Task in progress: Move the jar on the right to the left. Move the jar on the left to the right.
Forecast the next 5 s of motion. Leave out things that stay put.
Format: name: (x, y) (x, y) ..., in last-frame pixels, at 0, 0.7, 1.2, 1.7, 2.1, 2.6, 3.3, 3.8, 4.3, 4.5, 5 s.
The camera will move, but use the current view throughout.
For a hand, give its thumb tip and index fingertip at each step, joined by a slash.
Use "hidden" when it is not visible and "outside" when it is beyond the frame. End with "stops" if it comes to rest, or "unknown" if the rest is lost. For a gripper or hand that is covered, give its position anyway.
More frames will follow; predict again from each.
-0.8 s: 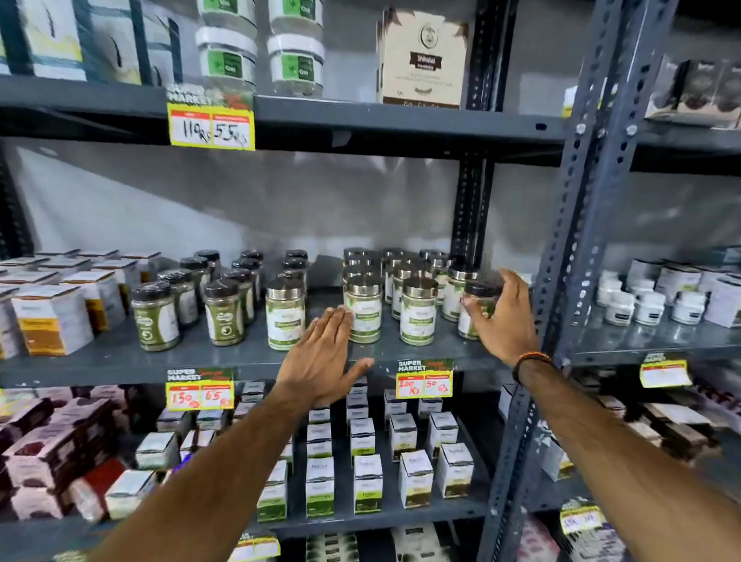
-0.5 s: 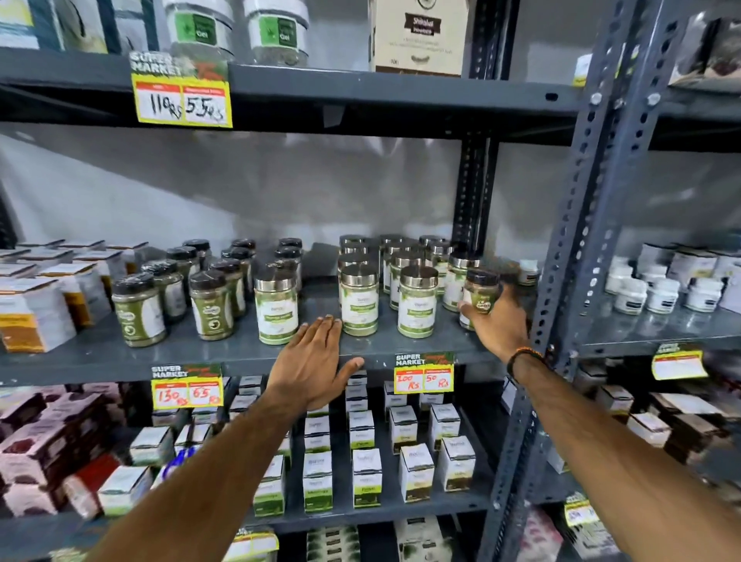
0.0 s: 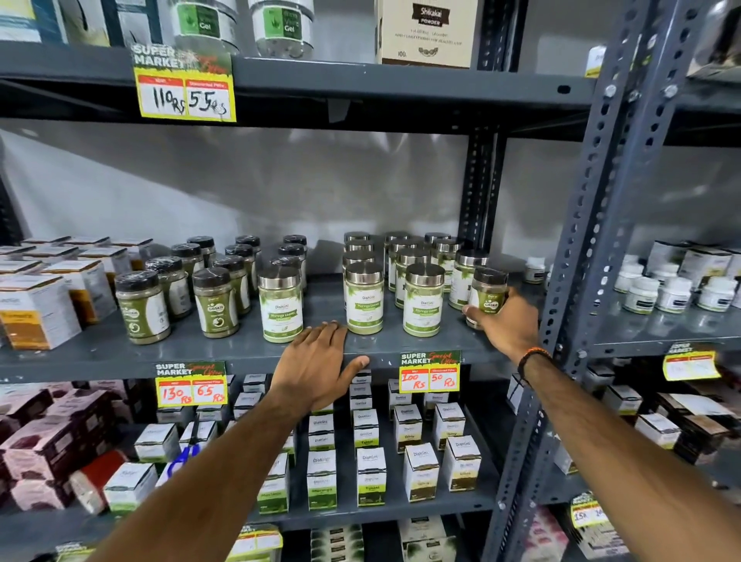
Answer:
small green-label jar with dark lid: (486, 299) (409, 297) (226, 322) (229, 315) stops
white-and-green-label jar with silver lid: (280, 304) (280, 304) (280, 304) (280, 304) (280, 304) (280, 304) (310, 284) (462, 272) (480, 304) (477, 302) (481, 298)
left hand: (365, 355)/(340, 324) (325, 354)/(312, 316) (124, 361)/(110, 328) (116, 356)/(107, 337) (115, 358)/(106, 339) (116, 359)/(107, 337) (114, 331)/(99, 304) (340, 321)/(324, 291) (345, 343)/(328, 319) stops
right hand: (463, 309)/(488, 295) (379, 311)/(407, 296) (195, 344)/(226, 322) (196, 335)/(227, 317) (211, 342)/(234, 319) (270, 321)/(313, 287) (292, 310)/(326, 280) (442, 297)/(473, 265) (464, 325)/(489, 301) (460, 323)/(490, 300) (459, 327)/(488, 309)

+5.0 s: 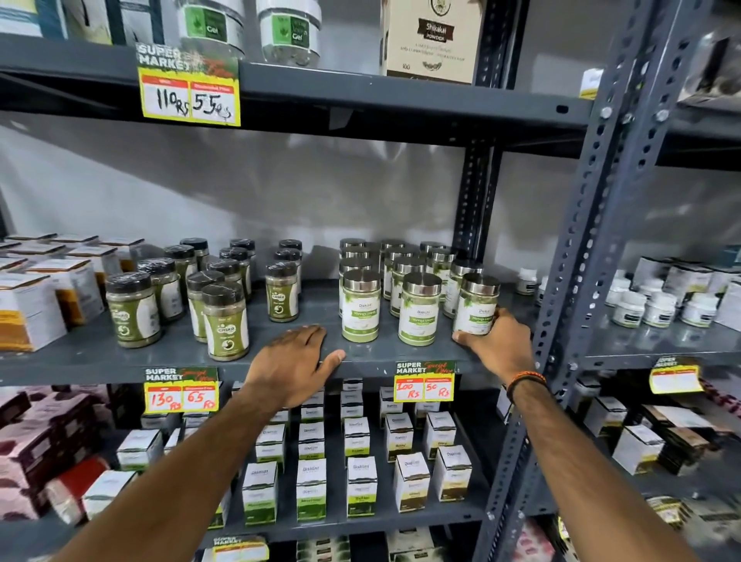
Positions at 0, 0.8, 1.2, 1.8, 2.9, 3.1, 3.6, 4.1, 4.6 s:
small green-label jar with dark lid: (226, 321) (226, 321) (226, 321) (226, 321) (267, 309) (269, 309) (276, 307) stops
left hand: (340, 351)/(320, 328) (340, 351)/(319, 330) (348, 330)/(329, 283) (118, 316)/(99, 283) (109, 344)/(107, 333) stops
right hand: (454, 337)/(483, 319) (456, 338)/(482, 320) (433, 328)/(470, 301) (195, 346)/(259, 300) (245, 342)/(274, 316) (248, 341)/(274, 320) (257, 337)/(280, 320) (260, 336)/(282, 320) (255, 339)/(277, 325)

